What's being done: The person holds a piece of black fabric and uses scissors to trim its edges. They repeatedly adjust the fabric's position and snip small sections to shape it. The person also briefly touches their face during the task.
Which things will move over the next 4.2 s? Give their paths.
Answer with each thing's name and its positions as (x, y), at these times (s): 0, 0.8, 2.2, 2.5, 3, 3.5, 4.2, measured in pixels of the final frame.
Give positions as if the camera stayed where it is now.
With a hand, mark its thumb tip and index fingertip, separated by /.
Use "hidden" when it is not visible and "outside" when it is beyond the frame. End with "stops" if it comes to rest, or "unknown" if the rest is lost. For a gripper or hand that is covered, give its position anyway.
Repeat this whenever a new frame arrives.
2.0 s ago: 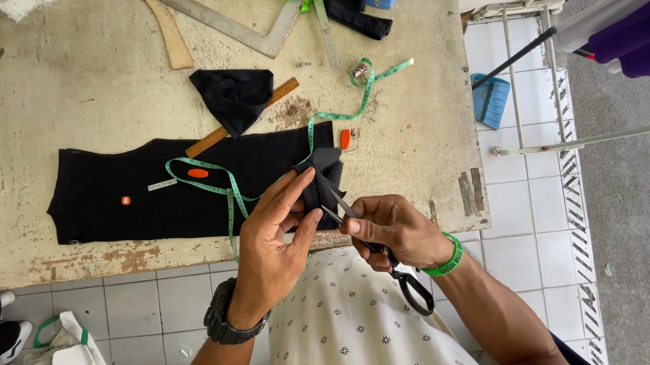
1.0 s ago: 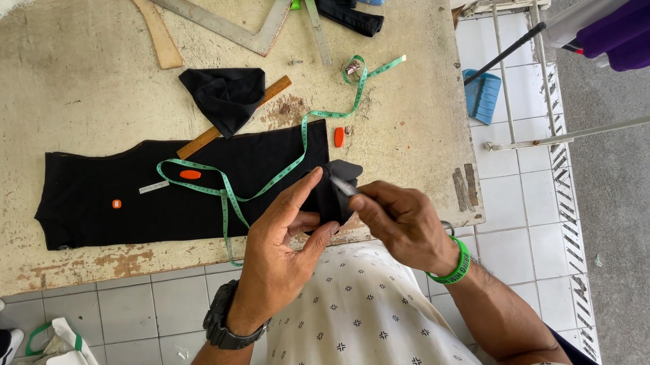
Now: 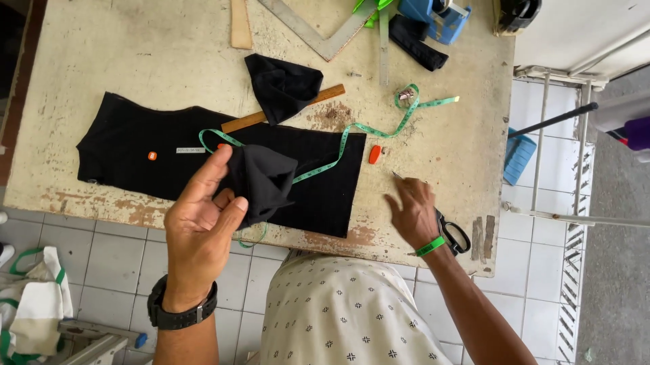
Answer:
small black fabric piece: (261, 182) (164, 148) (236, 39) (215, 23) stops
small black fabric piece: (283, 86) (283, 86) (259, 33) (226, 35) stops
green measuring tape: (341, 150) (341, 150) (341, 150) (341, 150) (341, 150) (322, 168) (320, 157)
left hand: (243, 201)/(223, 151) (115, 134)/(85, 94) (213, 10)/(211, 4) (100, 44)/(97, 27) (81, 175)/(71, 169) (209, 157)/(207, 148) (204, 157)/(202, 149)
right hand: (386, 196)/(392, 175) (438, 125)/(463, 88) (326, 209)/(335, 200) (320, 201)/(326, 192) (243, 202)/(250, 192) (248, 192)/(249, 188) (255, 161)/(256, 155)

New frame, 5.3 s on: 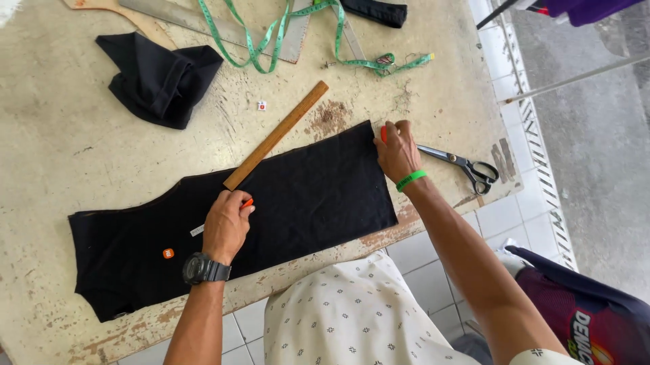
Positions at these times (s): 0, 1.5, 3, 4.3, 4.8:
black-handled scissors: (462, 163) (462, 163) (462, 163) (462, 163) (448, 156)
small black fabric piece: (147, 73) (148, 77) (230, 298) (300, 262) (208, 333)
orange oval tailor's chalk: (247, 204) (390, 100) stops
orange oval tailor's chalk: (384, 134) (351, 97) stops
small white label with red mark: (262, 105) (262, 105) (261, 109) (302, 212) (204, 293)
left hand: (252, 207)/(248, 200) (170, 110)/(147, 103) (243, 256)/(239, 261) (300, 222)/(298, 210) (205, 297)/(204, 300)
right hand: (375, 140)/(385, 124) (417, 129)/(416, 117) (269, 118)/(263, 106) (310, 216)/(304, 154) (439, 162)/(443, 143)

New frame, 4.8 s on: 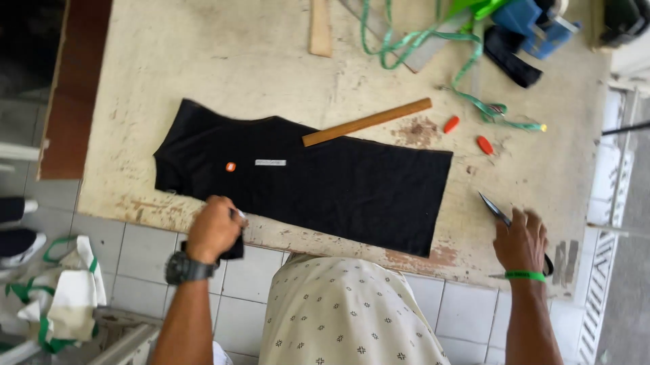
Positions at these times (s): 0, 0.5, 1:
black-handled scissors: (511, 225) (471, 190) (370, 120)
small black fabric piece: (225, 245) (217, 227) (173, 224)
small white label with red mark: (240, 214) (216, 200) (176, 191)
left hand: (240, 216)/(237, 218) (212, 201)/(208, 203) (160, 193)/(157, 192)
right hand: (501, 224)/(514, 209) (469, 199)/(469, 190) (360, 128)/(364, 119)

